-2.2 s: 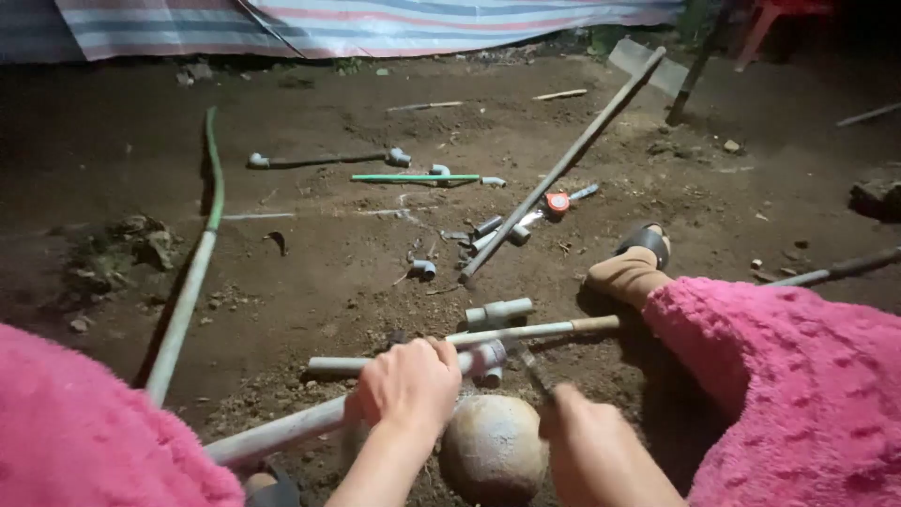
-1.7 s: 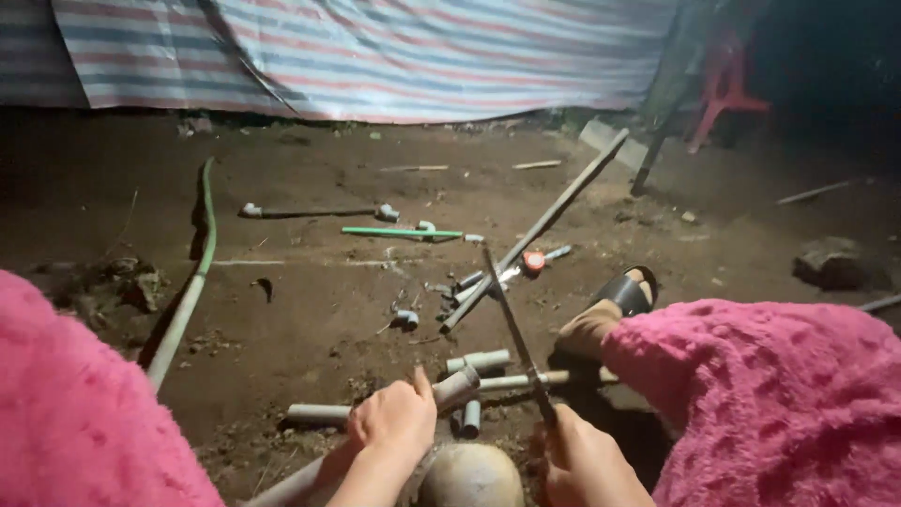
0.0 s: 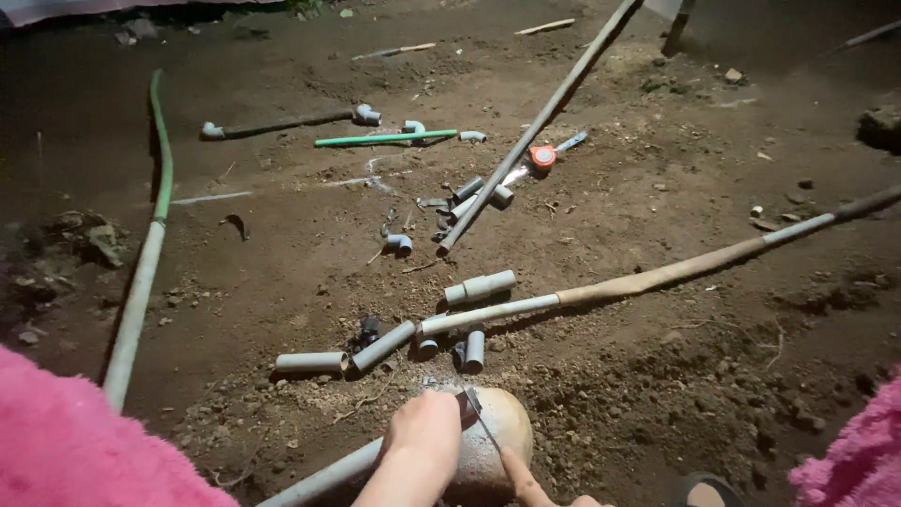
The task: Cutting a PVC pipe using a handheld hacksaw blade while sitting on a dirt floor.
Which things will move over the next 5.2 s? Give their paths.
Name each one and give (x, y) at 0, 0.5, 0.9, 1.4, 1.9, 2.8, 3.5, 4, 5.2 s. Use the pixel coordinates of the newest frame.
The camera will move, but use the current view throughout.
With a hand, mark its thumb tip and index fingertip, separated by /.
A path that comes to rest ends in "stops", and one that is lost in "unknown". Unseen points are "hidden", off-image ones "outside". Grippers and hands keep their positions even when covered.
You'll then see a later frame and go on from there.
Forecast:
long grey PVC pipe: (338, 472) (376, 488) (367, 487) (361, 482) (366, 483) (345, 482) (334, 484) (316, 484) (299, 506)
hacksaw blade: hidden hidden hidden (482, 419) (474, 401) (473, 422) (465, 417) (447, 378) (468, 418)
left hand: (442, 421)/(448, 430) (451, 442)/(445, 436) (455, 451)/(442, 428) (443, 472)/(442, 415) (450, 477)/(452, 418) (437, 458)/(437, 418) (439, 473)/(429, 397) (431, 410)/(432, 393) (434, 451)/(427, 383)

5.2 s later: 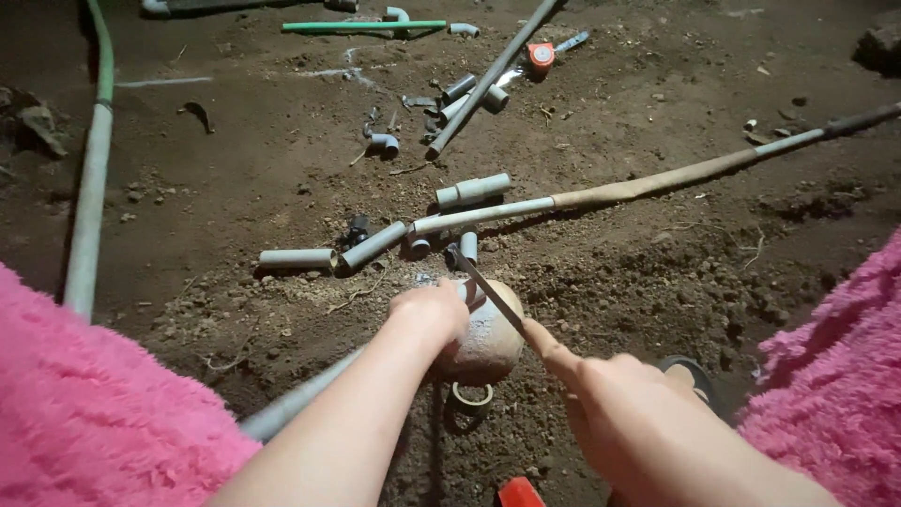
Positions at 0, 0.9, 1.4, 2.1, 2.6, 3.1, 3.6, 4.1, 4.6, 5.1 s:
long grey PVC pipe: (318, 386) (308, 381) (332, 381) (332, 388) (333, 389) (334, 387) (336, 381) (334, 379) (325, 374) (330, 366)
hacksaw blade: (491, 294) (479, 246) (483, 280) (488, 302) (468, 284) (459, 270) (462, 270) (467, 278) (490, 303) (479, 283)
left hand: (445, 339)/(435, 283) (432, 330)/(432, 327) (428, 288)/(430, 331) (427, 293)/(430, 336) (427, 290)/(426, 333) (430, 292)/(427, 335) (434, 291)/(426, 329) (428, 286)/(426, 331) (421, 280)/(419, 322) (429, 281)/(424, 321)
right hand: (581, 393)/(533, 321) (580, 363)/(519, 280) (578, 385)/(520, 311) (602, 410)/(536, 326) (541, 370)/(493, 293) (522, 349)/(492, 286) (517, 343)/(494, 289) (549, 370)/(517, 314) (603, 418)/(521, 308) (574, 375)/(534, 343)

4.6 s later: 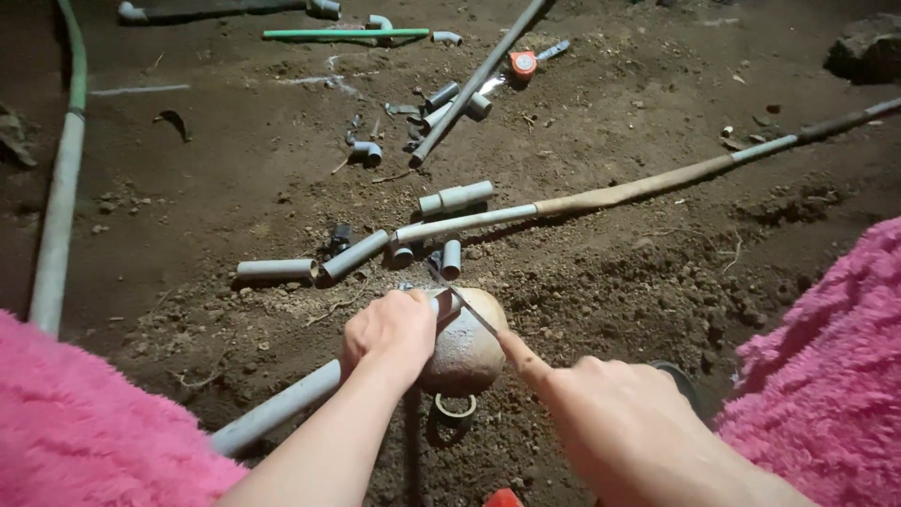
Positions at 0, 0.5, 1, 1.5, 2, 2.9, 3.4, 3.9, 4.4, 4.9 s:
long grey PVC pipe: (310, 389) (315, 380) (322, 379) (320, 371) (307, 366) (311, 366) (319, 374) stops
hacksaw blade: (476, 314) (465, 294) (456, 284) (457, 280) (459, 286) (479, 304) (467, 289) (459, 283) (463, 288) (482, 311)
right hand: (588, 426)/(507, 318) (559, 385)/(520, 353) (532, 356)/(487, 328) (515, 348)/(475, 309) (534, 355)/(482, 326) (575, 391)/(517, 350) (516, 359)/(496, 342) (515, 347)/(483, 327) (523, 371)/(494, 357) (591, 416)/(512, 341)

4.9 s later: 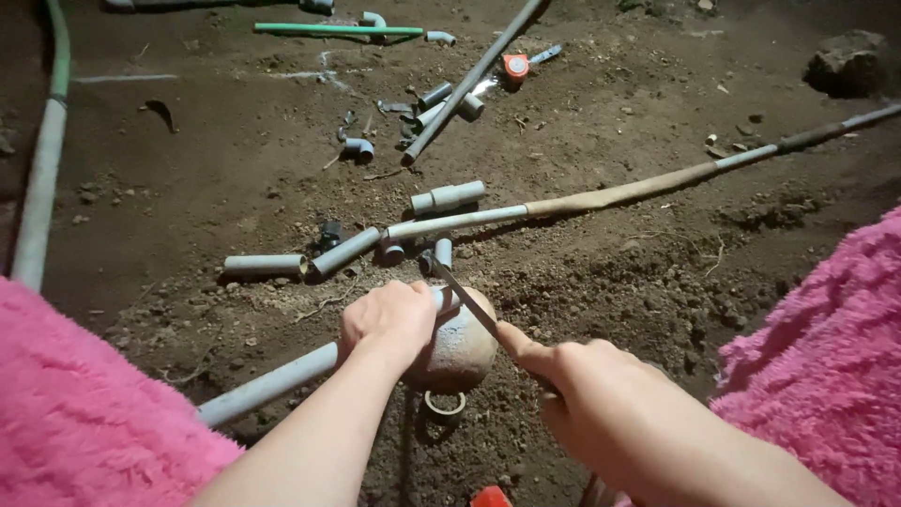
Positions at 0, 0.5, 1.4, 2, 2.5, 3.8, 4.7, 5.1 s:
hacksaw blade: (470, 303) (451, 279) (476, 306) (464, 294) (450, 277) (450, 275) (437, 268) (451, 284)
right hand: (575, 404)/(499, 333) (527, 365)/(490, 355) (587, 408)/(514, 338) (535, 379)/(499, 362) (492, 344)/(477, 330) (493, 334)/(482, 328) (494, 320)/(463, 310) (536, 356)/(487, 334)

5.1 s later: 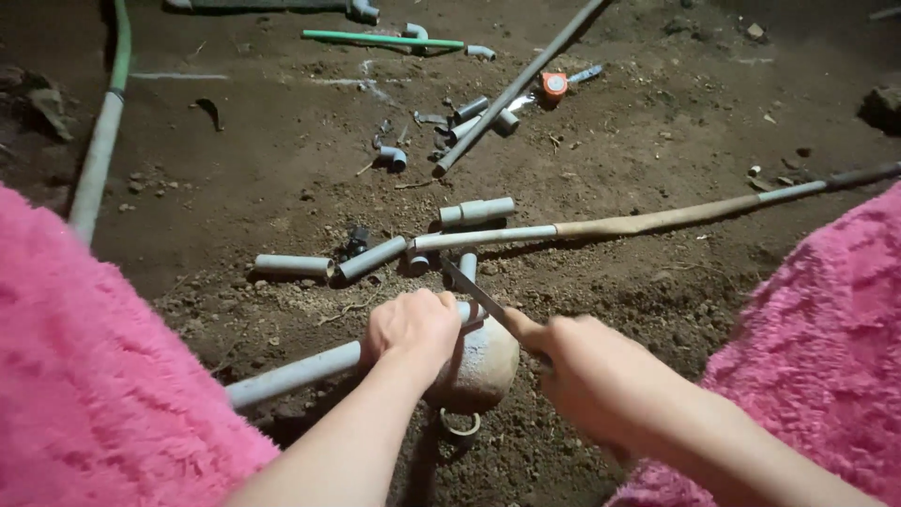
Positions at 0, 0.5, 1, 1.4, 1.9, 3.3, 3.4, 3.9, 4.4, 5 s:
long grey PVC pipe: (324, 365) (322, 357) (318, 355) (320, 357) (270, 388) (307, 392) (311, 383) (304, 388) (329, 390) (331, 389)
hacksaw blade: (480, 297) (506, 312) (501, 307) (478, 286) (507, 319) (507, 330) (514, 331) (523, 350) (471, 284) (467, 284)
left hand: (435, 293)/(425, 333) (436, 292)/(426, 333) (431, 288)/(425, 333) (437, 287)/(426, 321) (433, 350)/(415, 343) (433, 343)/(418, 323) (439, 360)/(423, 338) (437, 350)/(415, 306) (446, 338)/(426, 301) (439, 354)/(425, 317)
right hand: (563, 377)/(513, 350) (610, 430)/(537, 350) (590, 403)/(527, 348) (527, 362)/(506, 346) (538, 373)/(526, 299) (582, 418)/(585, 414) (587, 417)/(599, 427) (614, 478)/(621, 449) (530, 376)/(518, 347) (522, 374)/(524, 365)

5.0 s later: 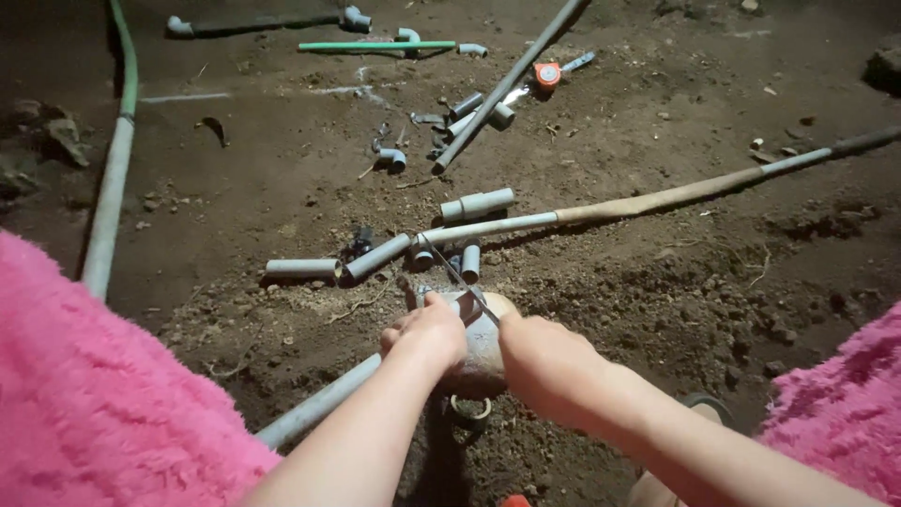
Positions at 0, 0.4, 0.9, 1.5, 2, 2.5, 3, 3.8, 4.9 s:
long grey PVC pipe: (338, 390) (325, 389) (321, 385) (331, 390) (329, 385) (323, 387) (318, 388) (317, 388) (332, 391)
hacksaw blade: (460, 279) (484, 308) (499, 330) (475, 296) (459, 284) (488, 317) (489, 317) (475, 304) (468, 298)
left hand: (441, 349)/(427, 314) (428, 351)/(421, 296) (432, 351)/(411, 297) (440, 350)/(425, 294) (432, 335)/(427, 309) (430, 353)/(421, 301) (429, 349)/(416, 295) (425, 353)/(418, 304) (442, 358)/(424, 296)
right hand: (520, 363)/(521, 355) (568, 397)/(569, 403) (579, 428)/(592, 432) (539, 378)/(542, 388) (513, 371)/(519, 371) (569, 410)/(569, 414) (573, 411)/(571, 429) (559, 399)/(581, 410) (533, 403)/(534, 412)

